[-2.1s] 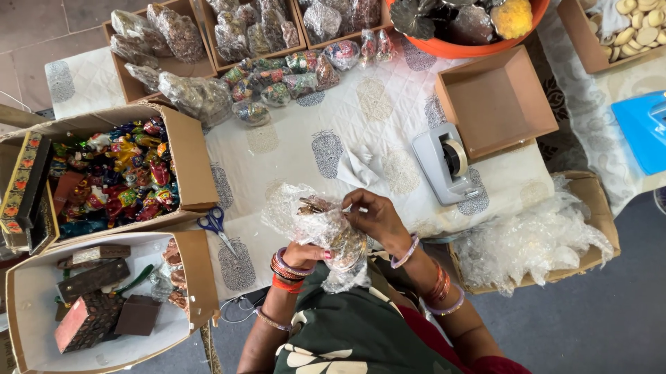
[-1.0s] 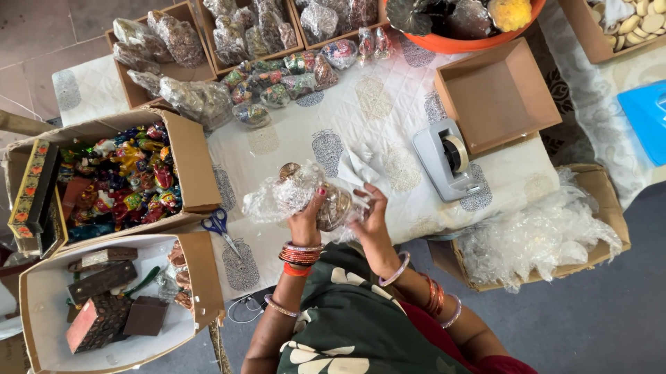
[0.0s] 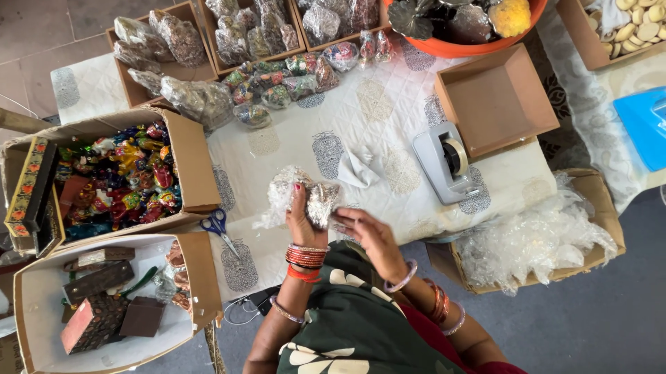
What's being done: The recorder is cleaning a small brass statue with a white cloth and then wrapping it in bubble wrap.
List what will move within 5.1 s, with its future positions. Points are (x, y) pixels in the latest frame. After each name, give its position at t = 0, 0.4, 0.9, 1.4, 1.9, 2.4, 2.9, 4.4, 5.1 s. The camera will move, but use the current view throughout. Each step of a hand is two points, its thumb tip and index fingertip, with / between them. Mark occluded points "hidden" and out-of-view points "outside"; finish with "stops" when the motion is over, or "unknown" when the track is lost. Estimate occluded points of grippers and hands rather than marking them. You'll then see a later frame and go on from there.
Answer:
small brass statue: (310, 197) (315, 197) (316, 204) (319, 205) (333, 208) (351, 215) (323, 227) (313, 215) (310, 209)
bubble wrap sheet: (300, 196) (305, 197) (307, 202) (297, 207) (339, 192) (363, 181) (331, 211) (317, 214) (312, 209)
left hand: (298, 188)/(302, 184) (308, 196)/(316, 185) (303, 209)/(324, 188) (325, 212)/(318, 194) (349, 216)/(330, 194) (354, 234)/(340, 195) (315, 231)/(319, 199) (293, 198)/(320, 188) (285, 194)/(338, 206)
right hand: (360, 219)/(344, 208) (351, 220)/(338, 192) (338, 233)/(338, 215) (381, 205)/(371, 190) (341, 207)/(346, 195) (396, 129)/(394, 134) (372, 204)/(357, 177) (348, 248)/(346, 246) (337, 240)/(332, 237)

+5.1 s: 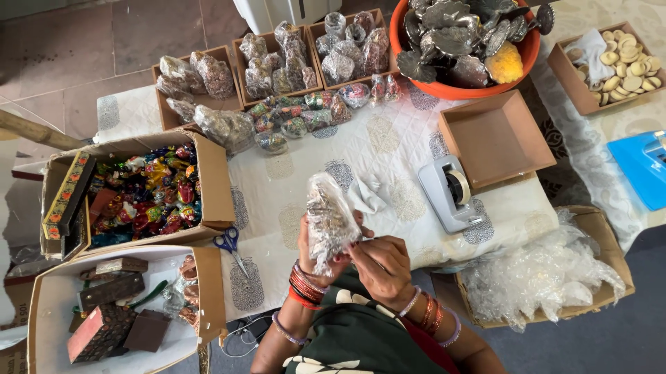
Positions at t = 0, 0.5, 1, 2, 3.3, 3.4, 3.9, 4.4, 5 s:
small brass statue: (329, 222) (327, 207) (329, 209) (346, 235) (365, 221) (365, 219) (376, 218) (378, 227) (374, 231)
bubble wrap sheet: (331, 220) (324, 203) (329, 203) (346, 229) (364, 218) (364, 216) (375, 214) (377, 223) (374, 229)
left hand: (307, 208)/(355, 220) (307, 209)/(327, 194) (319, 212)/(303, 199) (335, 236)/(338, 218) (373, 234)/(341, 201) (372, 235)/(346, 203) (357, 237)/(350, 211) (360, 243)/(345, 215) (355, 237)/(357, 219)
right hand: (353, 251)/(350, 244) (347, 257)/(348, 231) (365, 230)/(366, 221) (376, 221)/(369, 201) (392, 225)/(368, 213) (392, 226)/(366, 212) (391, 218)/(376, 208) (392, 232)/(380, 216) (393, 232)/(379, 223)

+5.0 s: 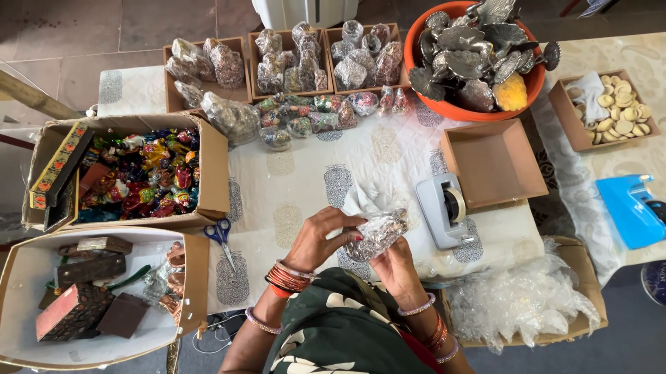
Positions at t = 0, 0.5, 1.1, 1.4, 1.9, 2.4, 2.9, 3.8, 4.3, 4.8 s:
small brass statue: (375, 235) (378, 226) (353, 215) (346, 215) (342, 222) (338, 223) (344, 226) (343, 223) (344, 216) (336, 209)
bubble wrap sheet: (375, 233) (378, 224) (353, 211) (346, 212) (342, 219) (339, 219) (345, 222) (343, 220) (344, 213) (336, 206)
left hand: (358, 238)/(361, 220) (352, 253)/(363, 228) (342, 231)/(335, 210) (331, 227)/(329, 210) (326, 233)/(332, 210) (322, 232)/(333, 215) (325, 235)/(336, 219) (329, 231)/(338, 212) (329, 226)/(335, 212) (322, 221)/(325, 206)
right hand: (391, 239)/(378, 229) (392, 232)/(383, 217) (359, 236)/(368, 208) (355, 241)/(365, 210) (361, 245)/(364, 218) (361, 218)/(362, 187) (371, 202)/(365, 194) (366, 239)/(363, 211) (367, 220)/(362, 201) (361, 227)/(362, 207)

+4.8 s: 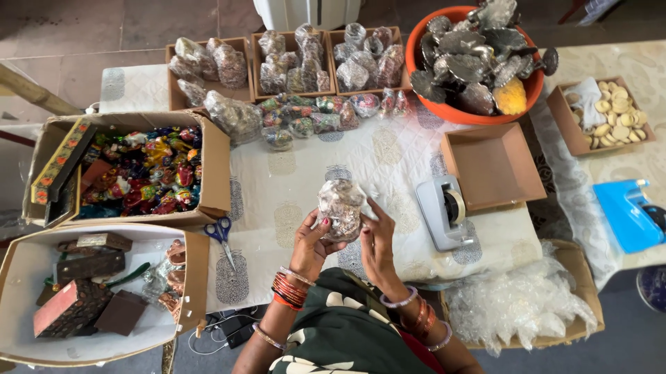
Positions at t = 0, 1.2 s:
right hand: (365, 229)/(366, 210) (344, 221)/(344, 205)

